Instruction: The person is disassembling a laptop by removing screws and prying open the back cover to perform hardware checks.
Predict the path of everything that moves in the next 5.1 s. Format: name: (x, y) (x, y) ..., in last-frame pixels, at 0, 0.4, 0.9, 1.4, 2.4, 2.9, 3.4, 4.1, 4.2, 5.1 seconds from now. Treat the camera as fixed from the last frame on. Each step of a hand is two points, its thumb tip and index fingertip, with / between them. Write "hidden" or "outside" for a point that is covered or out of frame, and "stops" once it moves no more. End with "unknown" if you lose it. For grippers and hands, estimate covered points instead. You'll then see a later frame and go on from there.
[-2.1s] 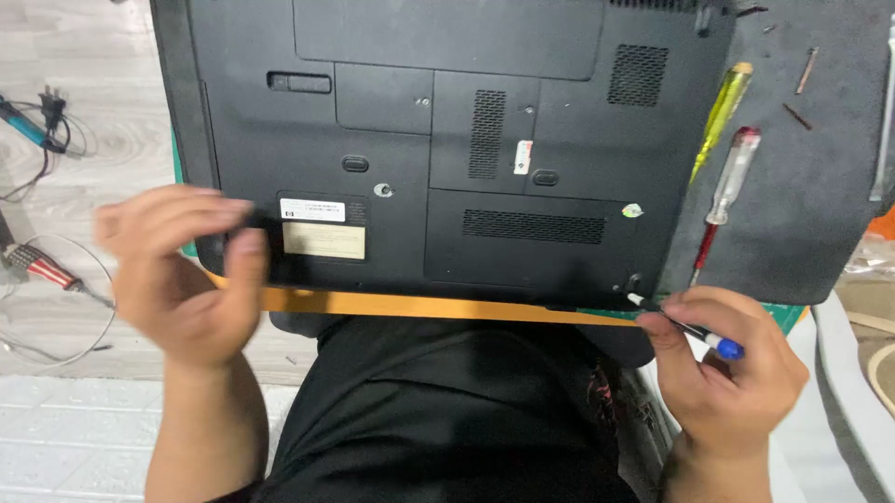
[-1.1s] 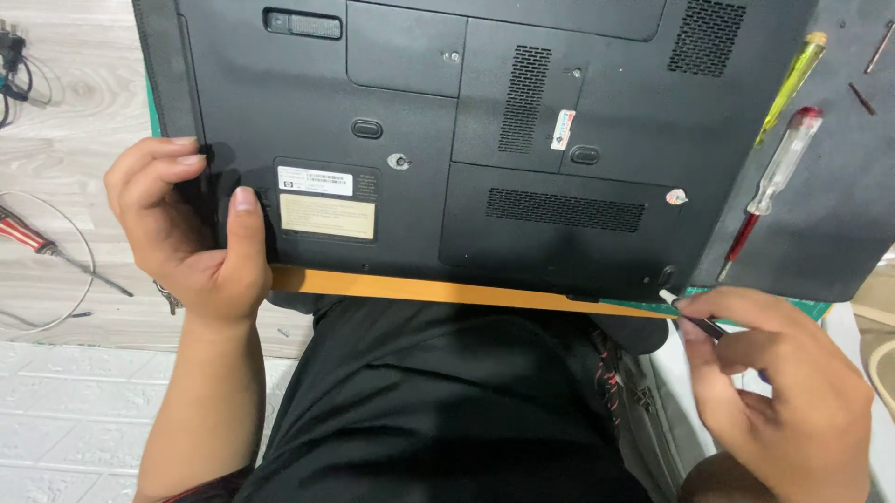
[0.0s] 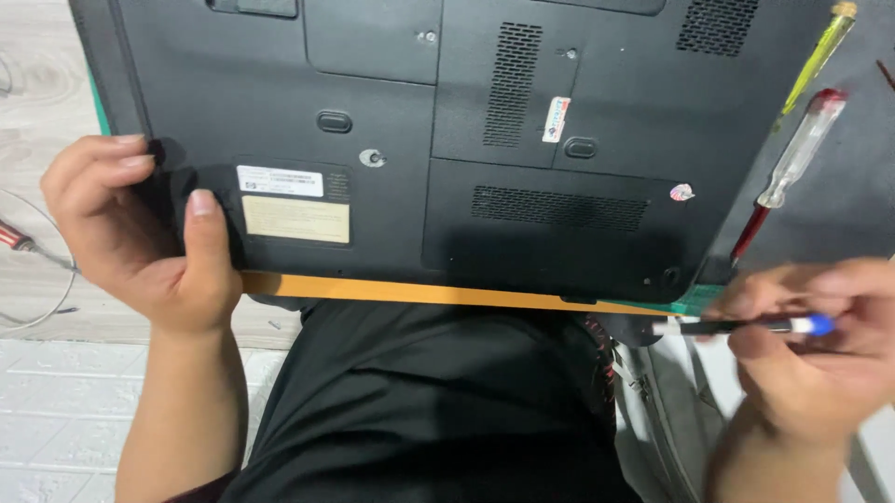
black precision screwdriver with blue cap: (738, 326) (847, 366) (838, 367) (830, 368) (698, 359) (683, 382) (723, 420) (765, 380) (814, 367) (741, 317)
left hand: (194, 198)/(143, 168) (188, 217)/(149, 185) (222, 233)/(219, 222) (539, 291)/(570, 269) (641, 257)/(654, 216) (639, 251)/(654, 213) (640, 240)/(653, 213) (703, 271)/(676, 292) (713, 262)/(682, 279) (673, 283)/(714, 270)
right hand: (743, 334)/(825, 286) (870, 360)/(860, 339) (855, 358)/(867, 379) (873, 350)/(852, 337) (688, 385)/(715, 355) (712, 410)/(697, 394) (839, 426)/(806, 407) (733, 428)/(719, 402) (735, 386)/(690, 316) (734, 334)/(774, 294)

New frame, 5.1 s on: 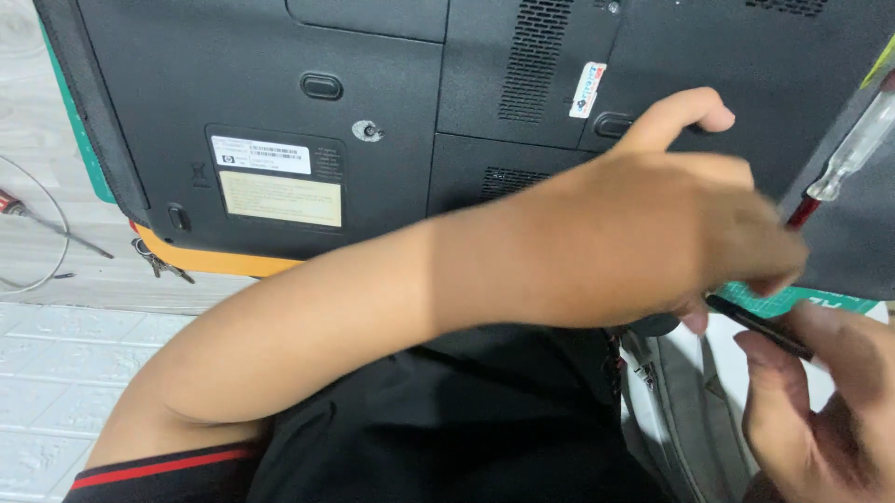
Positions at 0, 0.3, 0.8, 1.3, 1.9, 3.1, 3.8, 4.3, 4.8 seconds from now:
black precision screwdriver with blue cap: (766, 330) (728, 331) (741, 352) hidden hidden hidden (776, 319) (790, 308) (720, 288)
left hand: (698, 297)/(751, 289) (700, 273)/(804, 228) (697, 263)/(797, 270) (692, 315)/(685, 337) (711, 322)/(722, 331) (729, 317)/(741, 325) (753, 243)/(844, 212) (103, 169)/(83, 162) (124, 161)/(101, 158)
right hand: (756, 347)/(807, 308) (729, 415)/(742, 424) (730, 401)/(718, 374) (711, 405)/(695, 378) (773, 403)/(744, 378) (807, 369)/(820, 341) (788, 343)/(811, 344) (769, 306)/(806, 289) (776, 336)/(734, 294)

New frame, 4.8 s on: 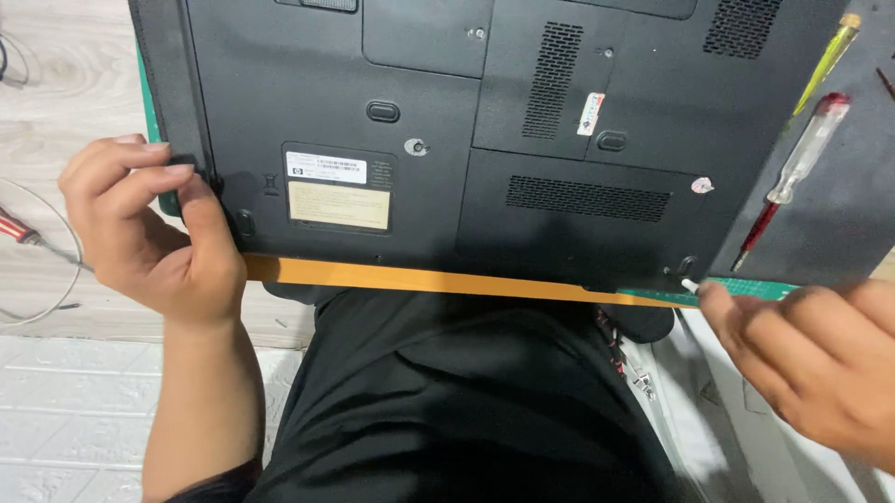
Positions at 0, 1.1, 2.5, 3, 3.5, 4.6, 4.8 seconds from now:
black precision screwdriver with blue cap: (696, 289) (736, 306) (761, 331) (799, 337) (867, 322) (884, 197) (804, 177)
left hand: (195, 181)/(185, 177) (206, 190)/(199, 180) (584, 296)/(597, 278) (649, 245)/(668, 213) (697, 268)/(727, 244) (634, 270)/(677, 197) (634, 271)/(675, 200)
right hand: (744, 327)/(708, 293) (764, 336)/(756, 317) (705, 318)/(731, 314) (764, 340)/(786, 331) (814, 332)/(813, 316) (830, 230)/(881, 179) (846, 211)/(876, 178)

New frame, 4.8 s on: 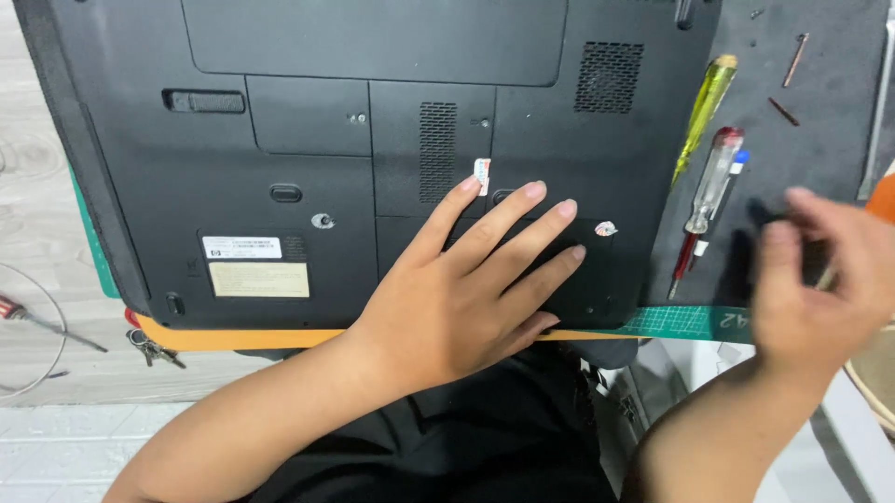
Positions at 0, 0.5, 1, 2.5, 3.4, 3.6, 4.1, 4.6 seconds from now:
flat metal pry tool: (880, 112) hidden hidden (669, 380) (681, 349) (677, 354) (681, 363) (694, 362)
left hand: (555, 312)/(578, 245) (549, 316)/(574, 249) (542, 311)/(564, 252) (550, 284)/(569, 257) (551, 276)/(566, 254) (552, 275)/(565, 255) (552, 278)/(568, 255) (551, 288)/(572, 258)
right hand: (776, 226)/(796, 195) (857, 163)/(849, 169) (837, 443)/(815, 437) (714, 418)/(674, 402) (650, 360)/(702, 340) (643, 355)/(705, 346) (639, 365)/(700, 365) (633, 349)/(697, 354)

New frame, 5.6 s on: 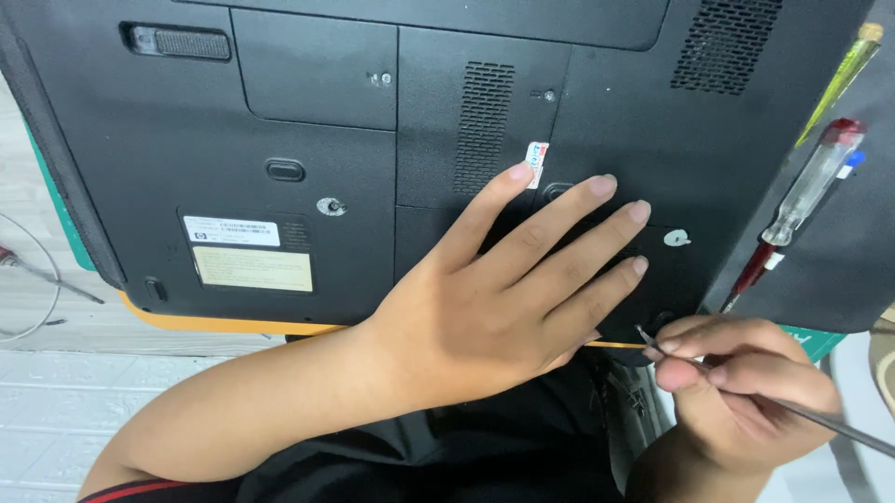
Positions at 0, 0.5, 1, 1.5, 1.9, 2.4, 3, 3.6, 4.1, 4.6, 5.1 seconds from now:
black precision screwdriver with blue cap: (814, 212) (814, 212) (814, 212) (814, 212) (814, 212) (814, 212) (814, 212) (860, 201) (813, 200) (894, 216) outside
flat metal pry tool: (776, 401) (785, 391) (788, 362) (782, 386) (800, 411) (775, 439) outside outside stops
left hand: (596, 308)/(635, 250) (595, 300)/(632, 250) (591, 287)/(629, 248) (597, 290)/(633, 250) (600, 313)/(644, 251) (602, 332)/(646, 254) outside/(733, 457) outside outside outside outside
right hand: (665, 367)/(745, 370) (634, 352)/(689, 349) (686, 342)/(755, 346) (667, 352)/(740, 359) (665, 360)/(727, 374) (650, 372)/(698, 381) outside outside outside outside outside

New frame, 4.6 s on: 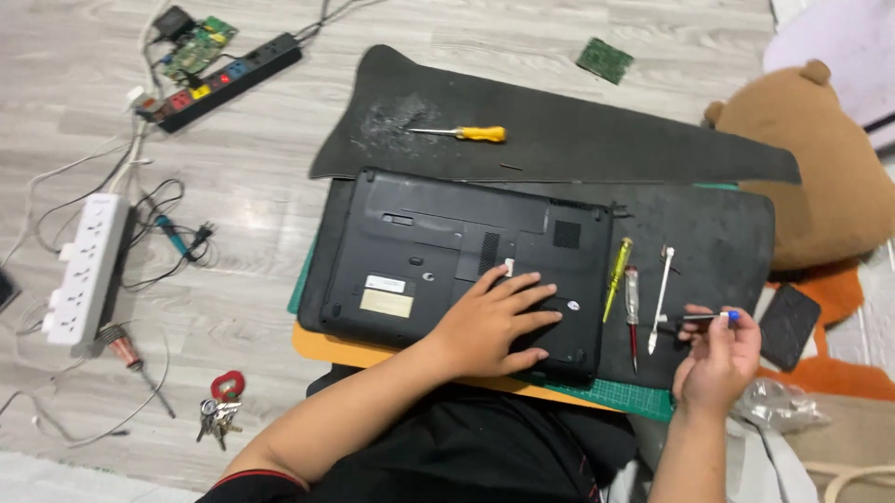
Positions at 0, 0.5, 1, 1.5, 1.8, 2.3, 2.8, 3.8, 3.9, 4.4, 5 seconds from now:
black precision screwdriver with blue cap: (699, 317) (703, 340) (630, 364) (601, 363) (598, 362) (600, 360) hidden hidden hidden hidden hidden
left hand: (542, 354)/(555, 313) (552, 336)/(571, 298) (553, 329)/(571, 291) (554, 329)/(571, 290) (554, 328)/(572, 290) (554, 328)/(572, 290) (555, 330)/(573, 290) (579, 343)/(575, 337) (583, 343)/(583, 332) (582, 342)/(576, 339) (589, 328)/(588, 321)
right hand: (726, 321)/(731, 312) (708, 330)/(739, 315) (628, 348)/(654, 329) (616, 360)/(613, 341) (614, 373)/(628, 362) (628, 365)/(618, 354) (608, 369)/(612, 366) (589, 382)/(587, 373) (584, 377)/(584, 371) (552, 376)/(581, 373) (594, 327)/(568, 317)

